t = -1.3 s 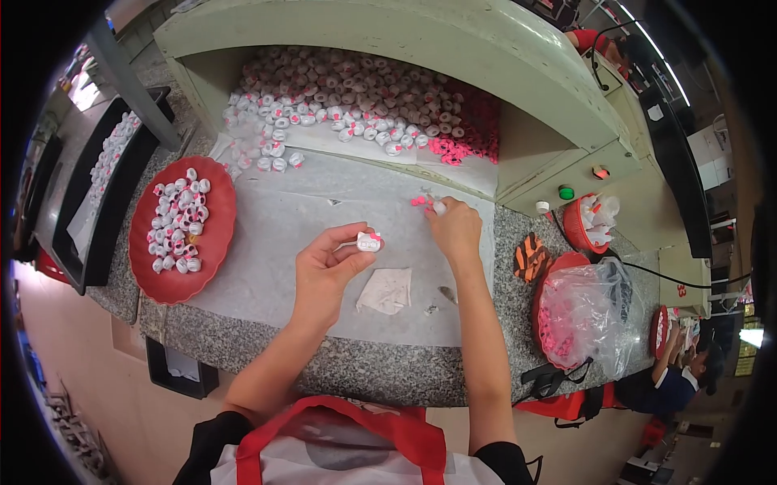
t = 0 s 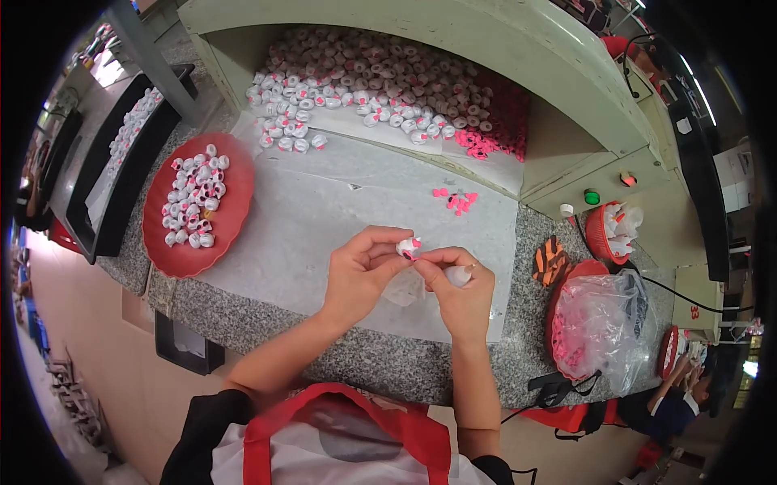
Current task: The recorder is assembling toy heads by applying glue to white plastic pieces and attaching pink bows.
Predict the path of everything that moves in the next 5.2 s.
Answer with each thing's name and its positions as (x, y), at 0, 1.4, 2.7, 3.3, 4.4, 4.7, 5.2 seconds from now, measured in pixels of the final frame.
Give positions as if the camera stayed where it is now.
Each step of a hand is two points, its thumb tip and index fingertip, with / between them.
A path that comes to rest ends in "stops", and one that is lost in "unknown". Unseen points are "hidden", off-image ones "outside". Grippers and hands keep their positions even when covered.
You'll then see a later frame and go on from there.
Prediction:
translucent glue bottle: (458, 275) (464, 277) (415, 273) (463, 278) (495, 272) (486, 318) (470, 322)
white toy head: (408, 247) (421, 266) (258, 201) (240, 201) stops
handful of white toy heads: (289, 137) (289, 137) (289, 137) (331, 134) (347, 150) stops
left hand: (404, 259)/(406, 233) (409, 273)/(415, 252) (255, 214)/(252, 197) (347, 150)/(322, 129) (411, 256)/(419, 224) (409, 271)/(411, 234) unknown
right hand: (421, 262)/(427, 257) (423, 277)/(433, 258) (378, 266)/(386, 258) (433, 265)/(436, 259) (487, 271)/(496, 251) (473, 313)/(492, 289) (454, 315)/(470, 299)

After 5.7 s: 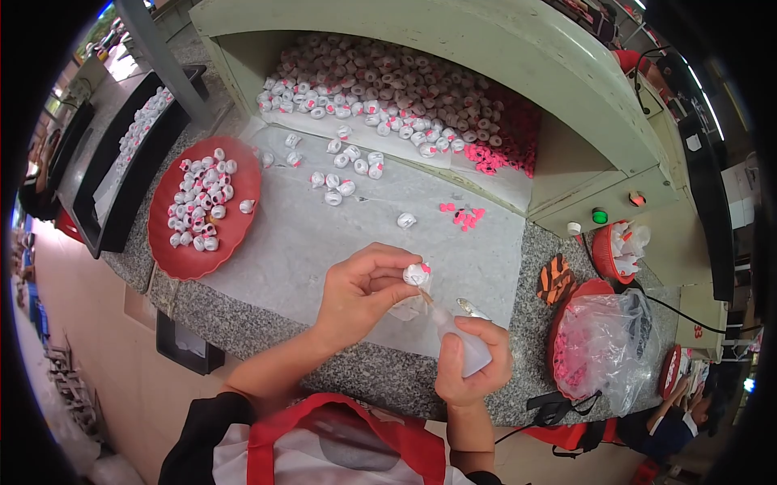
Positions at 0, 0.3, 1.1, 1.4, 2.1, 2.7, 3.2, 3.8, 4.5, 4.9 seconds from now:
translucent glue bottle: (464, 346) (471, 344) (476, 344) (472, 348) (478, 228) (486, 268) (473, 299) (463, 310) (469, 305) (467, 305)
white toy head: (416, 274) (414, 271) (415, 271) (414, 272) (412, 257) (415, 262) (425, 276) (424, 276) (429, 282) (424, 276)
left hand: (409, 287)/(413, 258) (408, 286)/(414, 257) (408, 288)/(412, 257) (406, 288)/(412, 256) (405, 274)/(409, 245) (409, 275)/(413, 248) (418, 287)/(424, 261) (418, 289)/(424, 266) (421, 292)/(429, 270) (418, 283)/(423, 262)
right hand: (448, 333)/(466, 318) (456, 333)/(470, 319) (458, 333)/(475, 320) (454, 336)/(472, 322) (470, 231)/(482, 227) (464, 268)/(471, 261) (438, 288)/(446, 284) (433, 291)/(443, 284) (435, 293)/(442, 277) (432, 293)/(438, 278)

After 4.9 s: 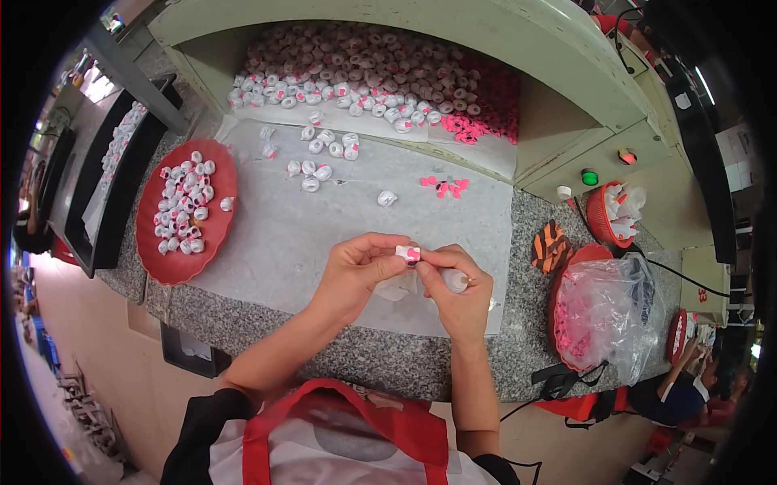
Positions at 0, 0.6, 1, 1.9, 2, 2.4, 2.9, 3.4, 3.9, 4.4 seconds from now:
translucent glue bottle: (455, 280) (463, 279) (447, 267) (479, 284) (482, 302) (475, 321) (468, 323) stops
white toy head: (408, 253) (420, 273) (401, 260) hidden hidden hidden hidden hidden hidden hidden
white toy head: (386, 198) (386, 198) (386, 198) (410, 238) (409, 242) (403, 244) stops
left hand: (401, 262)/(405, 239) (409, 284)/(413, 261) (384, 264)/(390, 248) (390, 239)/(406, 221) (403, 256)/(410, 230) (398, 258)/(403, 224) (399, 263)/(402, 232) (399, 267)/(402, 234) (396, 264)/(401, 232) (392, 258)/(399, 228)
right hand: (418, 270)/(423, 254) (422, 282)/(431, 267) (406, 266)/(414, 258) (461, 284)/(477, 261) (467, 297)/(487, 273) (461, 317)/(476, 296) (450, 310)/(469, 294) (447, 310)/(462, 294) unknown

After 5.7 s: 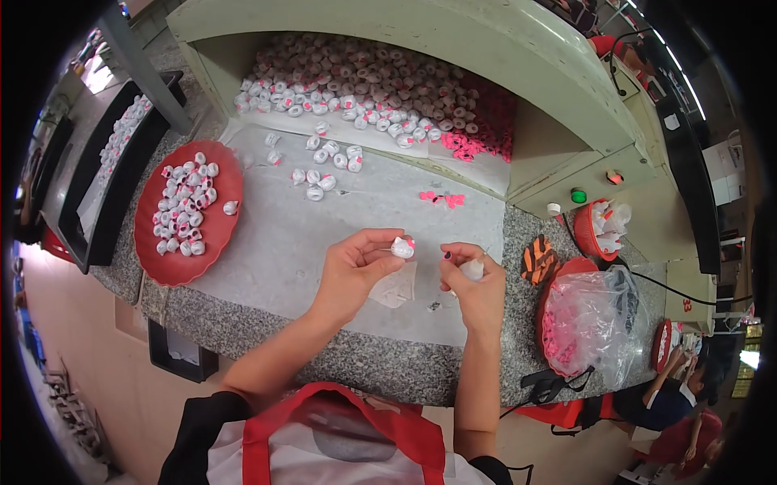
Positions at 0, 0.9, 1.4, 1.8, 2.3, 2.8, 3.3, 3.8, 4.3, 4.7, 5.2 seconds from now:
translucent glue bottle: (471, 269) (453, 289) (448, 292) (460, 286) (429, 272) (437, 271) (465, 314) (450, 318) (448, 319) (453, 318) (453, 309)
white toy head: (403, 247) (413, 263) (413, 262) (416, 273) (387, 262) hidden hidden hidden hidden hidden hidden
white toy head: (327, 182) (327, 182) (327, 182) (327, 182) (327, 182) (355, 209) (397, 249) stops
small pink bow: (447, 256) (419, 267) (418, 268) hidden hidden hidden hidden hidden hidden hidden hidden
left hand: (397, 261)/(399, 232) (406, 273)/(415, 248) (399, 266)/(403, 243) (406, 284)/(411, 262) (375, 264)/(380, 247) (322, 178)/(319, 167) (393, 264)/(393, 227) (392, 267)/(382, 228) stops
right hand: (442, 263)/(442, 253) (418, 277)/(427, 259) (414, 277)/(424, 259) (423, 278)/(425, 262) (398, 265)/(401, 258) (414, 270)/(431, 247) (452, 306)/(468, 287) (432, 308)/(449, 293) (428, 310)/(446, 295) (434, 310)/(450, 295) (441, 300)/(452, 284)

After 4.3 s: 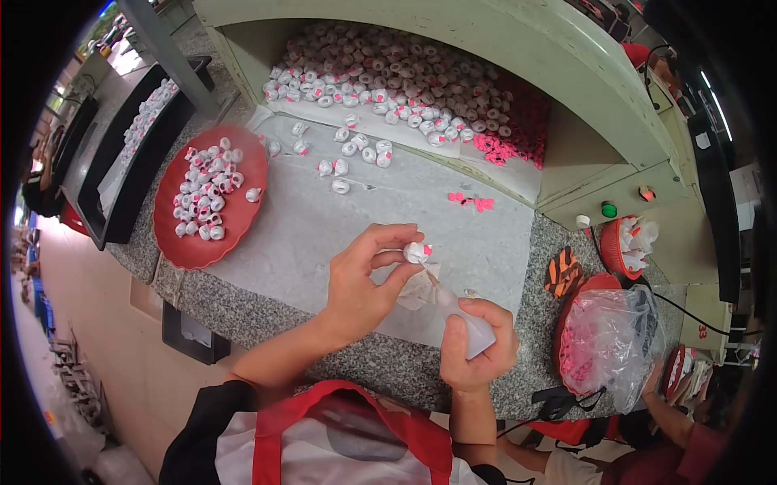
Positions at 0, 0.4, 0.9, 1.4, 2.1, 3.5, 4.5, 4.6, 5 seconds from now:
translucent glue bottle: (469, 327) (474, 327) (475, 317) (470, 201) (487, 271) (465, 277) (470, 282) (456, 282) (454, 282)
white toy head: (416, 252) (419, 255) (417, 250) (408, 240) (417, 246) (424, 250) (422, 269) (409, 267) (234, 194)
white toy head: (340, 186) (340, 186) (340, 186) (340, 186) (340, 186) (340, 186) (340, 186) (340, 186) (370, 206)
small pink bow: hidden hidden hidden hidden (456, 258) (429, 253) hidden hidden hidden
left hand: (414, 267)/(409, 227) (418, 270)/(410, 224) (413, 266)/(410, 229) (410, 257)/(409, 226) (416, 261)/(415, 229) (415, 255)/(423, 238) (416, 277)/(423, 262) (393, 269)/(400, 252) (329, 193)/(337, 177)
right hand: (450, 316)/(469, 303) (456, 316)/(474, 303) (463, 307)/(476, 292) (464, 208)/(475, 200) (456, 264)/(457, 251) (429, 269)/(438, 251) (432, 269)/(441, 268) (424, 271)/(431, 265) (429, 275)/(441, 253)

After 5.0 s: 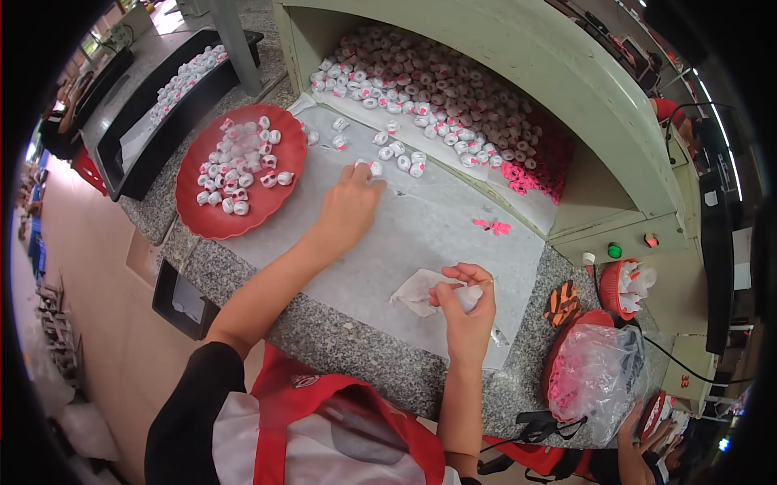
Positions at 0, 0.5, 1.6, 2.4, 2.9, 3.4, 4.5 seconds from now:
translucent glue bottle: (467, 296) (500, 327) (485, 337) (485, 340) (489, 339) (497, 318) (484, 315)
white toy head: (402, 211) (450, 254) (446, 259) (448, 260) (446, 262) (443, 254) (453, 275)
left hand: (363, 193)/(374, 179) (443, 264)/(452, 237) (435, 271)/(449, 244) (438, 276)/(450, 246) (436, 276)/(446, 246) (432, 268)/(442, 239) (442, 284)/(456, 263)
right hand: (446, 286)/(460, 268) (489, 321)/(506, 305) (470, 323)/(488, 314) (468, 325)/(488, 316) (476, 328)/(491, 317) (487, 305)/(495, 297) (456, 292)/(463, 286)

